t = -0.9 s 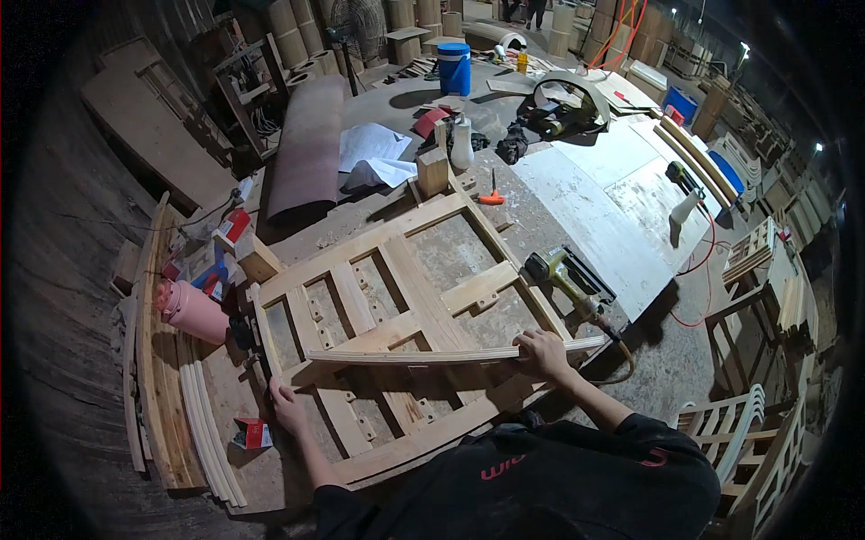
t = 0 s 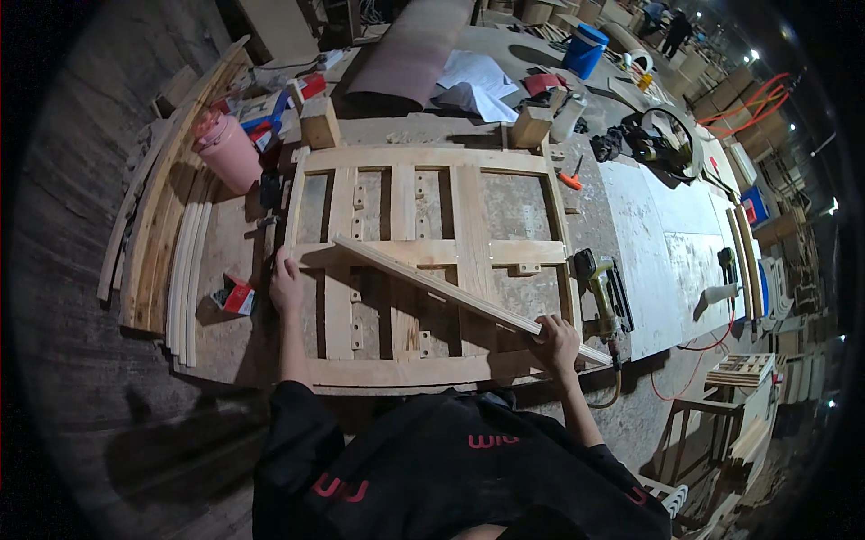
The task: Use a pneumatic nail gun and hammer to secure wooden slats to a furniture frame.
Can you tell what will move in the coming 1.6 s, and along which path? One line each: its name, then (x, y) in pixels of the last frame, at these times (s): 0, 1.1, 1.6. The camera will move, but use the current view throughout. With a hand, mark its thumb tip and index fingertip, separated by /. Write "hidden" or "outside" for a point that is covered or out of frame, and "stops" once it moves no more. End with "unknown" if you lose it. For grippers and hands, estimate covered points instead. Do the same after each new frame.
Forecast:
black cordless drill: (270, 193) (265, 194) (262, 176)
left hand: (289, 260)/(281, 246) (270, 212)/(266, 204) (244, 194)/(255, 190)

